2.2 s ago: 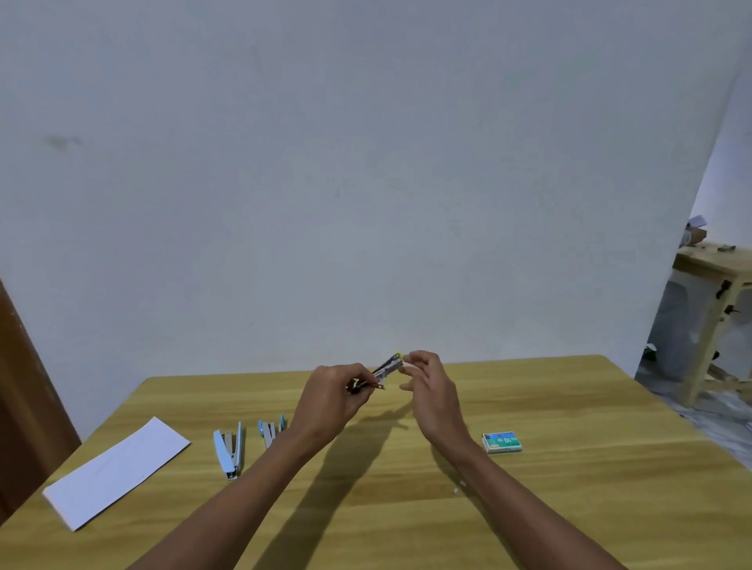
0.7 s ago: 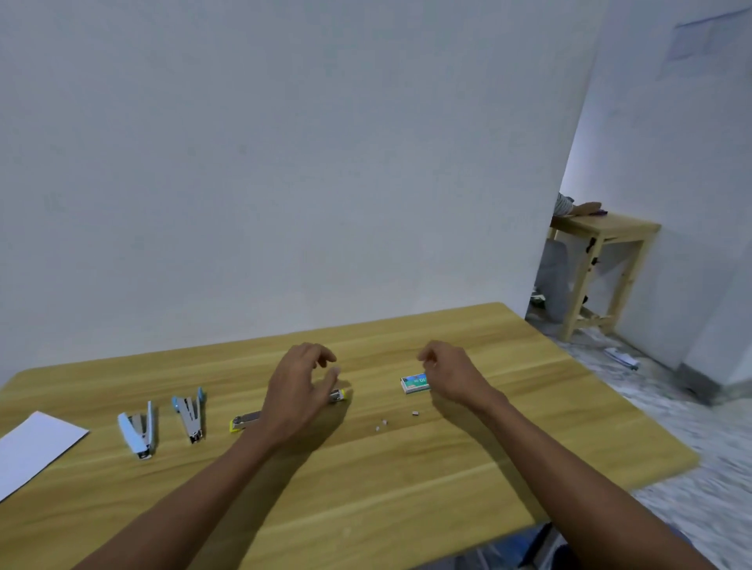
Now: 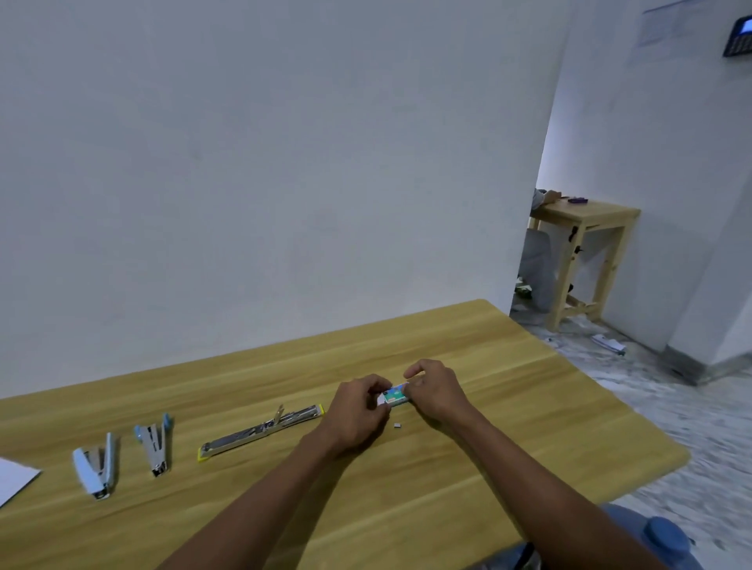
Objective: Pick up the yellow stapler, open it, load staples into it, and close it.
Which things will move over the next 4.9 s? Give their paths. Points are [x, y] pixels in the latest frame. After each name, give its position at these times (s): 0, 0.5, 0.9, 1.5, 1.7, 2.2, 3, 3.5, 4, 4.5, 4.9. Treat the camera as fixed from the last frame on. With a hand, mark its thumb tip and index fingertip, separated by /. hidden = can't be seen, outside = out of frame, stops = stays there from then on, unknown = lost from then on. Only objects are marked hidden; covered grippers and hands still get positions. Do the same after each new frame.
yellow stapler: [261, 431] [261, 431] [261, 431] [261, 431] [261, 431] [261, 431] [261, 431] [261, 431] [274, 422] [266, 425] [264, 426]
green and blue staple box: [396, 395] [395, 392] [386, 397] [386, 394] [389, 394] [392, 394] [386, 396] [403, 393] [421, 390] stops
strip of staples: hidden hidden hidden [397, 410] [397, 410] [397, 410] [395, 410] [362, 404] [299, 409] [288, 415] [286, 417]
left hand: [383, 402]/[390, 388] [378, 403]/[373, 398] [377, 403]/[372, 396] [377, 403]/[372, 395] [376, 403]/[370, 396] [377, 403]/[372, 397] [375, 406]/[371, 400] [315, 376]/[319, 365] [281, 426]/[280, 420] stops
right hand: [409, 386]/[407, 379] [398, 368]/[392, 370] [394, 392]/[390, 396] [399, 387]/[390, 388] [402, 384]/[399, 391] [394, 380]/[390, 381] [403, 412]/[395, 410] [363, 403]/[366, 395] [304, 411]/[298, 404] [293, 417]/[289, 412] [295, 419]/[289, 414]

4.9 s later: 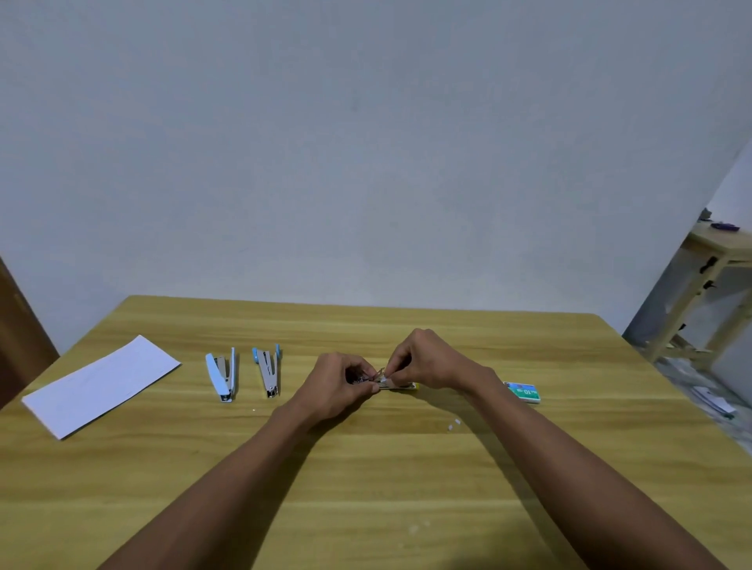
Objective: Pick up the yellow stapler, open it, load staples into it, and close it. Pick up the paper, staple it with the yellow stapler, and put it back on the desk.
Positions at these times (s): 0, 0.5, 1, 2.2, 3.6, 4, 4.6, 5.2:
yellow stapler: [367, 382] [368, 382] [374, 383] [368, 383] [382, 374] [382, 374] [390, 372] [355, 312]
green and blue staple box: [523, 393] [523, 393] [523, 393] [523, 393] [519, 393] [502, 393] stops
left hand: [379, 386]/[377, 378] [379, 386]/[377, 377] [379, 386]/[378, 377] [367, 385]/[371, 370] [460, 381]/[469, 387] [478, 385]/[487, 384] [382, 382]/[377, 381] [329, 317]/[327, 327]
right hand: [393, 384]/[388, 378] [395, 385]/[390, 380] [405, 390]/[397, 381] [410, 388]/[410, 383] [543, 384]/[546, 400] [523, 393]/[515, 397] [455, 367]/[444, 364] [367, 277]/[339, 292]

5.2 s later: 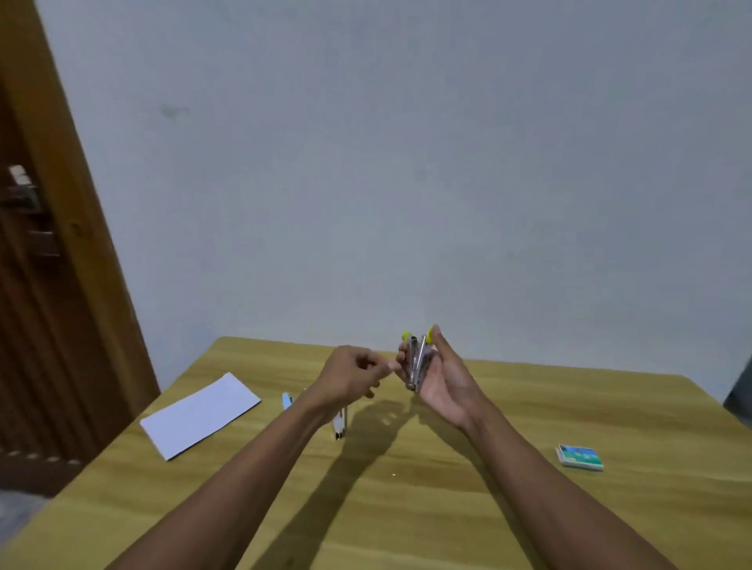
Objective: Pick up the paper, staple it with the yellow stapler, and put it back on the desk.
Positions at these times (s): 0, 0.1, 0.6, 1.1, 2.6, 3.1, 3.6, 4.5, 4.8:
yellow stapler: [417, 360] [410, 355] [343, 358] [273, 398] [311, 362] [302, 368] [302, 351] [336, 336] [339, 334]
folded white paper: [200, 415] [200, 415] [201, 417] [210, 421] [252, 318] [246, 318] [254, 318] [268, 321] [269, 325]
left hand: [394, 364]/[391, 373] [334, 348]/[335, 364] [176, 413]/[134, 432] [190, 419]/[170, 420] [234, 327]/[233, 314] [229, 329]/[227, 316] [235, 328]/[235, 315] [248, 332]/[247, 318] [250, 334]/[249, 322]
right hand: [429, 327]/[402, 341] [416, 320]/[391, 338] [338, 324]/[325, 349] [237, 415]/[262, 413] [302, 320]/[284, 350] [292, 331]/[282, 357] [287, 319]/[280, 349] [298, 334]/[319, 345] [302, 334]/[315, 338]

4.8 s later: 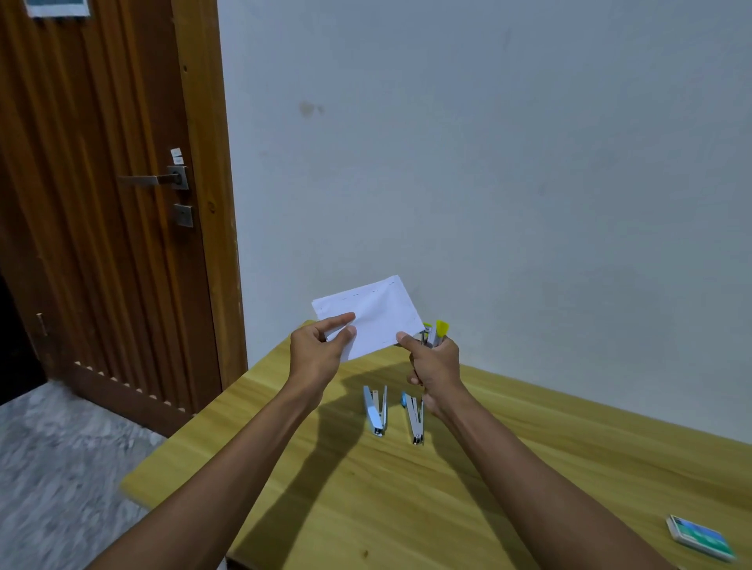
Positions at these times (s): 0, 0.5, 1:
yellow stapler: [434, 340] [440, 380] [445, 421]
folded white paper: [368, 319] [294, 379] [305, 390]
left hand: [353, 325]/[353, 313] [283, 388]/[280, 379] [287, 404]/[292, 411]
right hand: [399, 333]/[410, 339] [433, 378]/[453, 387] [441, 413]/[457, 414]

